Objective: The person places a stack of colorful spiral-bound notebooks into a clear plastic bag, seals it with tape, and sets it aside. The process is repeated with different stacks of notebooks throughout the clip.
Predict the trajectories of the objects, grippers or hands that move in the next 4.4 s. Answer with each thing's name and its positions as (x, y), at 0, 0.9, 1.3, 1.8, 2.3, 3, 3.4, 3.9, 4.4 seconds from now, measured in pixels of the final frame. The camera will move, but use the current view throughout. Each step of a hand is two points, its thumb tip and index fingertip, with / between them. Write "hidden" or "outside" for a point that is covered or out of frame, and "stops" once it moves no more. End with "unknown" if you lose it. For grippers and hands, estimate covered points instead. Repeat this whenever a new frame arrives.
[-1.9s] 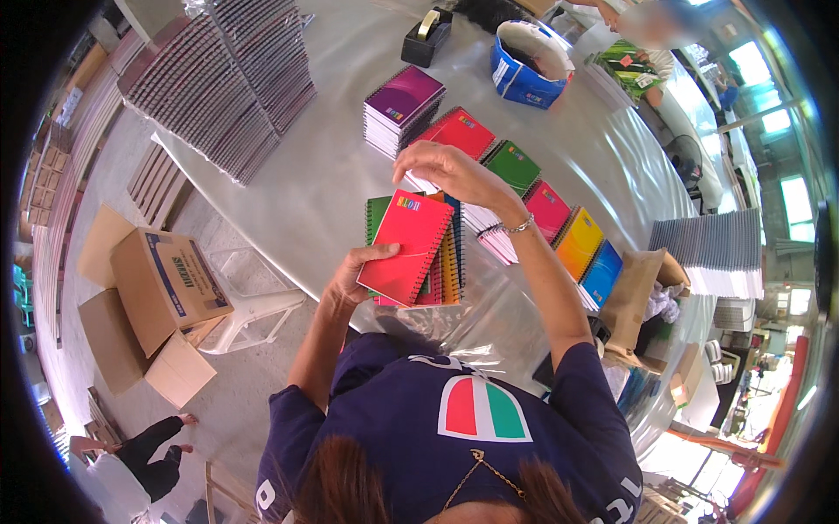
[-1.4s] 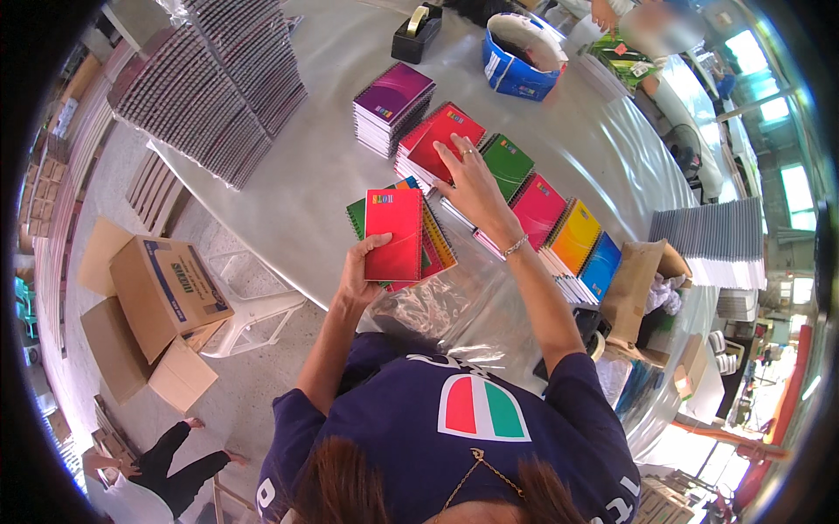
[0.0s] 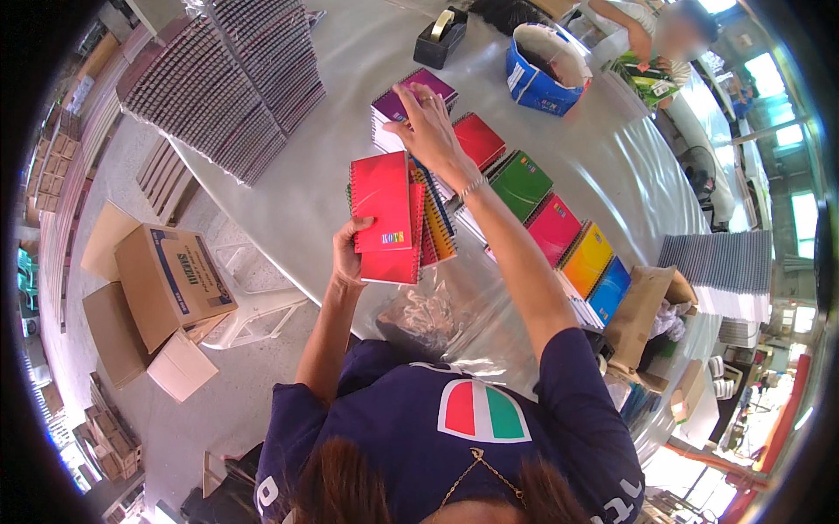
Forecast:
stack of colorful spiral notebooks: (397, 220) (426, 296) (442, 318) (450, 303) (446, 304) (446, 341) (478, 344) (463, 339) (459, 343)
red spiral notebook: (397, 259) (404, 343) (460, 336) (461, 322) hidden hidden hidden hidden hidden
red spiral notebook: (381, 200) (429, 260) (469, 272) (466, 267) (465, 267) (478, 311) hidden hidden hidden
purple spiral notebook: (410, 97) (463, 326) (439, 320) (446, 307) (445, 309) (445, 341) (506, 330) hidden hidden
left hand: (363, 219)/(383, 205) (361, 243)/(426, 267) (420, 294)/(441, 299) (446, 287)/(457, 286) (447, 289)/(455, 289) (453, 317)/(457, 323) (447, 355)/(468, 285) (451, 366)/(475, 301) (448, 370)/(466, 318)
right hand: (392, 121)/(396, 97) (506, 289)/(502, 276) (487, 362)/(503, 334) (472, 374)/(475, 354) (463, 369)/(465, 361) (446, 362)/(460, 343) (457, 363)/(493, 336) (440, 356)/(490, 325) (439, 356)/(480, 330)

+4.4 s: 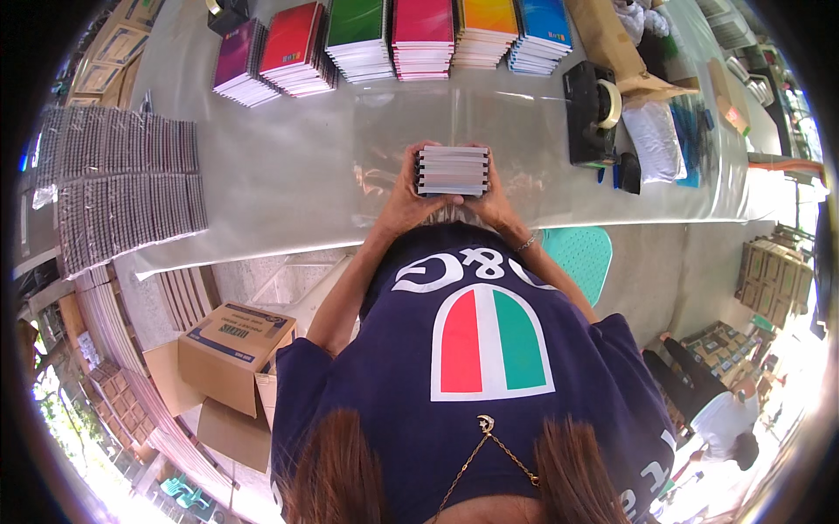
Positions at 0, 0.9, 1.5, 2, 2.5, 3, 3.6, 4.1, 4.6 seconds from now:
stack of colorful spiral notebooks: (452, 172) (452, 173) (454, 161) (448, 160) stops
clear plastic wrap: (446, 164) (446, 164) (446, 164) (446, 164) (446, 164) (446, 164) (446, 164) (453, 179) (458, 185)
left hand: (463, 204)/(434, 144) (458, 202)/(437, 146) (440, 186)/(422, 137) (442, 152)/(426, 135) (443, 152)/(423, 133) (394, 150)/(359, 129) (385, 163)/(373, 142) (396, 201)/(386, 183) (378, 197)/(393, 200)
right hand: (448, 199)/(464, 146) (448, 196)/(464, 152) (462, 191)/(469, 141) (458, 169)/(475, 149) (457, 165)/(472, 149) (504, 175)/(533, 162) (508, 185)/(534, 166) (511, 196)/(513, 188) (516, 198)/(516, 194)

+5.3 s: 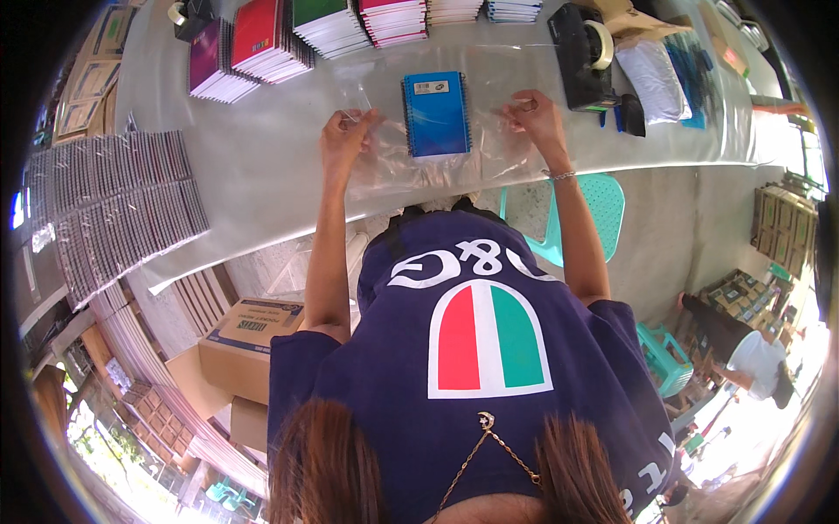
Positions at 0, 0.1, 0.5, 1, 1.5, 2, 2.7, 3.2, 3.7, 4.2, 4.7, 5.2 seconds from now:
clear plastic wrap: (442, 134) (442, 130) (435, 123) (433, 115) (432, 100) (434, 109) (441, 113) (439, 112) (439, 110) (439, 108) (439, 110) (431, 112)
left hand: (373, 112)/(363, 116) (374, 109)/(366, 108) (383, 99)/(383, 91) (395, 94)/(390, 97) (425, 97)/(420, 100) (425, 110)/(418, 112) (403, 127)/(406, 91) (420, 130)/(418, 84) (427, 137)/(419, 85) (439, 141)/(433, 86) (447, 141)/(441, 87) (436, 123)/(429, 93)
right hand: (507, 107)/(513, 99) (500, 107)/(504, 100) (484, 102)/(482, 93) (479, 98)/(484, 108) (454, 105)/(459, 104) (441, 117)/(451, 104) (432, 108)/(439, 95) (428, 105)/(435, 95) (426, 112)/(428, 100) (428, 114)/(432, 99) (459, 125)/(450, 108) (437, 130)/(433, 88)

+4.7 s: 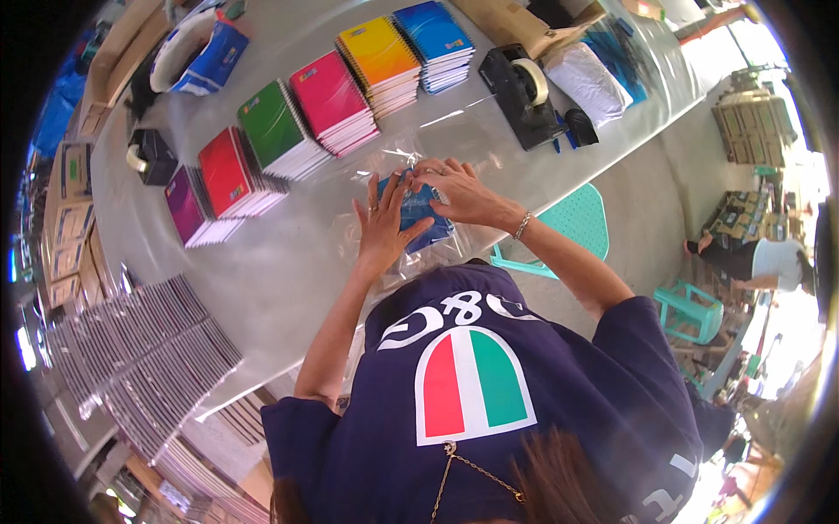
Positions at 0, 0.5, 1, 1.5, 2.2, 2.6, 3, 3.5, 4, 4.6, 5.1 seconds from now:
stack of colorful spiral notebooks: (418, 210) (413, 206) (413, 203) (410, 205) (412, 204) (416, 201) (415, 192) (410, 200) (415, 207) stops
strip of clear tape: hidden hidden (548, 107) (549, 119) (416, 190) (405, 189) hidden hidden hidden hidden hidden
left hand: (430, 224)/(407, 176) (415, 211)/(399, 185) (411, 213)/(396, 185) (409, 214)/(393, 187) (413, 216)/(397, 185) (411, 219)/(397, 191) (402, 188)/(369, 181) (421, 230)/(378, 187) (412, 241)/(411, 234) (419, 228)/(421, 216) (424, 223)/(412, 214)
right hand: (436, 207)/(423, 195) (419, 218)/(401, 180) (556, 114)/(553, 116) (562, 127)/(556, 128) (422, 193)/(427, 188) (408, 198)/(424, 191) (415, 177)/(427, 152) (435, 225)/(417, 166) (449, 215)/(449, 206) (448, 213)/(446, 206) (449, 211)/(443, 195)

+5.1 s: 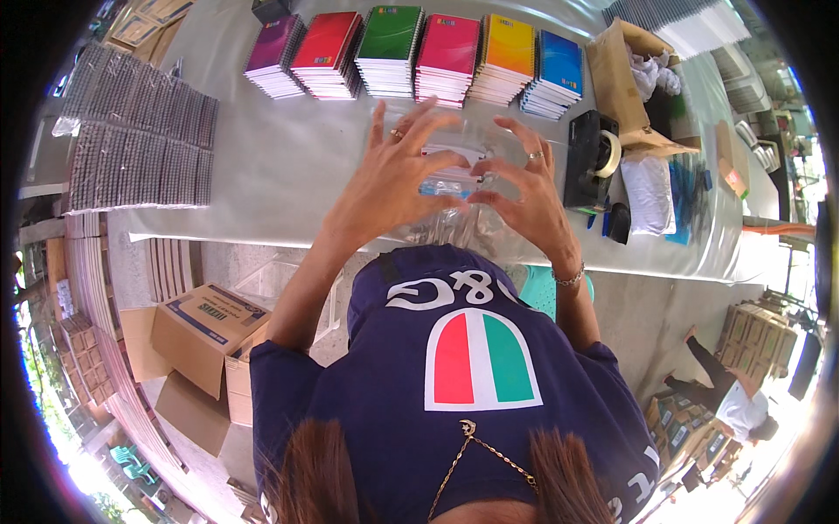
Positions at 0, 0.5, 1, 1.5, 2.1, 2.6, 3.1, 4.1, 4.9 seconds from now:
strip of clear tape: hidden hidden hidden hidden hidden hidden (601, 201) (452, 190) (462, 209)
left hand: (452, 188)/(448, 173) (450, 201)/(407, 155) (438, 193)/(444, 173) (442, 166)/(437, 142) (444, 167)/(453, 160) (440, 192)/(453, 186) (436, 193)/(448, 189) (437, 199)/(446, 198) (452, 209)/(481, 156)
right hand: (478, 194)/(483, 176) (463, 215)/(495, 172) (458, 201)/(463, 172) (464, 171)/(470, 152) (458, 194)/(459, 161) (541, 180)/(555, 164) (610, 201)/(605, 201) (462, 184)/(461, 196) (463, 208)/(464, 224)

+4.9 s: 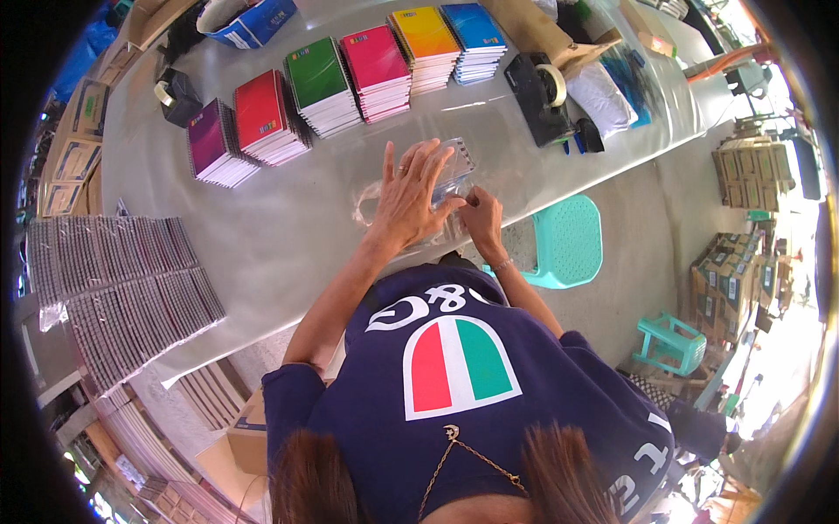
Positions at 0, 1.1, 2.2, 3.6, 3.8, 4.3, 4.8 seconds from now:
clear plastic wrap: (446, 174) (431, 165) (430, 152) (436, 165) (435, 168) (431, 155) (428, 156)
left hand: (453, 199)/(457, 142) (445, 188)/(408, 148) (395, 143)/(404, 110) (431, 186)/(425, 170) (431, 184)/(428, 174) (420, 147)/(403, 132) (422, 152)/(418, 142)
right hand: (456, 194)/(464, 208) (445, 181)/(431, 138) (447, 122)/(434, 107) (459, 186)/(443, 158) (447, 180)/(436, 160) (440, 145)/(434, 121) (439, 148)/(427, 140)

